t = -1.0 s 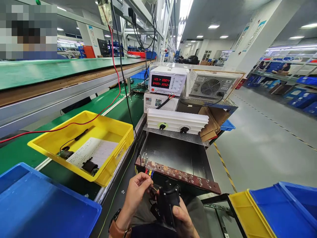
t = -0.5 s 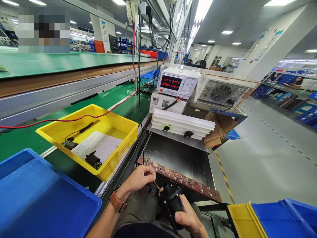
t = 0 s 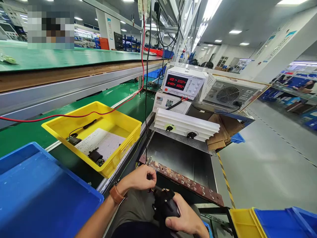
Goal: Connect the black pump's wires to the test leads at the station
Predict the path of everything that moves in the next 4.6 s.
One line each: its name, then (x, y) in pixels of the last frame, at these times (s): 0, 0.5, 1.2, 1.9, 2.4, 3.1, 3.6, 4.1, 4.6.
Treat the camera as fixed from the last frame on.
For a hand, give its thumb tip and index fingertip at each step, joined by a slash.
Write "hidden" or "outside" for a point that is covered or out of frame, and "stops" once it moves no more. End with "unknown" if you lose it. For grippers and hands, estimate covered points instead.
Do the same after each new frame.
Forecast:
black pump with wires: (165, 206) (171, 200) (163, 199) (163, 185) (160, 183) (161, 181) (161, 175) (162, 170) (161, 174)
left hand: (151, 183)/(153, 186) (153, 162)/(154, 169) (159, 178)/(158, 183) (152, 172)/(149, 176) (156, 173)/(152, 174) stops
right hand: (166, 221)/(160, 205) (172, 212)/(165, 191) (164, 211)/(161, 200) (167, 197)/(164, 186) (165, 193)/(164, 182) (163, 192)/(160, 180) (163, 185)/(162, 177) (161, 172)/(162, 171) (162, 178)/(164, 175)

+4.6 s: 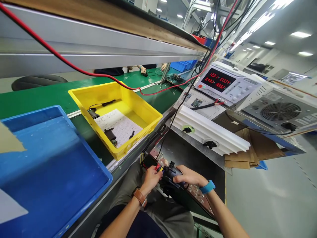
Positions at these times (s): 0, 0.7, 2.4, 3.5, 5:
black pump with wires: (173, 175) (174, 173) (192, 193) (191, 197) (173, 170)
left hand: (164, 171)/(160, 171) (163, 171)/(160, 171) (177, 203)/(183, 202) (169, 188)/(167, 193) (164, 172)/(158, 170)
right hand: (175, 180)/(176, 177) (177, 179)/(177, 176) (200, 193)/(193, 199) (196, 197)/(191, 204) (171, 168)/(174, 174)

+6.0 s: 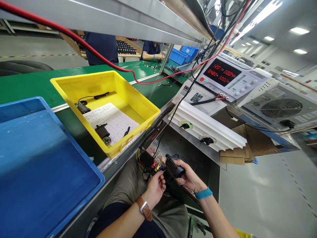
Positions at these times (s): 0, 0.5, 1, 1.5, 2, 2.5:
left hand: (163, 170)/(161, 174) (159, 161)/(159, 165) (158, 167)/(153, 166) (160, 167)/(153, 166) (159, 167)/(153, 166) (155, 168)/(152, 167)
right hand: (175, 162)/(174, 168) (178, 162)/(175, 168) (175, 161)/(174, 168) (172, 159)/(171, 165) stops

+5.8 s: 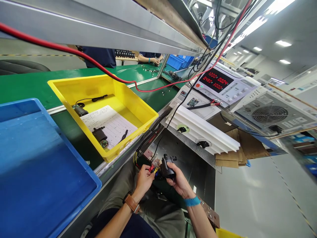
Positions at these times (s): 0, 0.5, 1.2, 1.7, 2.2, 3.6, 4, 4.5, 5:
black pump with wires: (168, 168) (169, 168) (170, 169) (168, 170) hidden (163, 173) (161, 177) stops
left hand: (154, 172)/(151, 169) (155, 173)/(151, 170) (151, 171)/(151, 170) (155, 165)/(157, 167) (151, 171)/(148, 170) stops

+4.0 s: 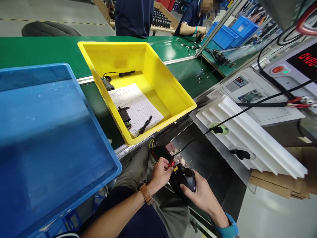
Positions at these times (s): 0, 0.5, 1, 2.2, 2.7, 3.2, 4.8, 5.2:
black pump with wires: (185, 179) (184, 178) (185, 178) (186, 175) (185, 175) (185, 176) (194, 175) (194, 176)
right hand: (183, 183)/(184, 176) (182, 182)/(185, 178) (183, 181)/(186, 178) (182, 179)/(190, 179) (180, 178)/(188, 178) (181, 180)/(188, 179) (193, 178)/(186, 171) (194, 179)/(191, 173)

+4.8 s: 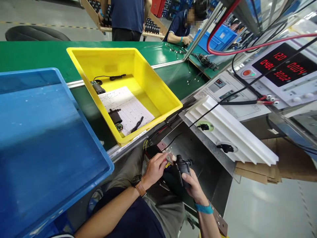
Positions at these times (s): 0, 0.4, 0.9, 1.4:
left hand: (165, 160)/(169, 156) (163, 162)/(161, 161) stops

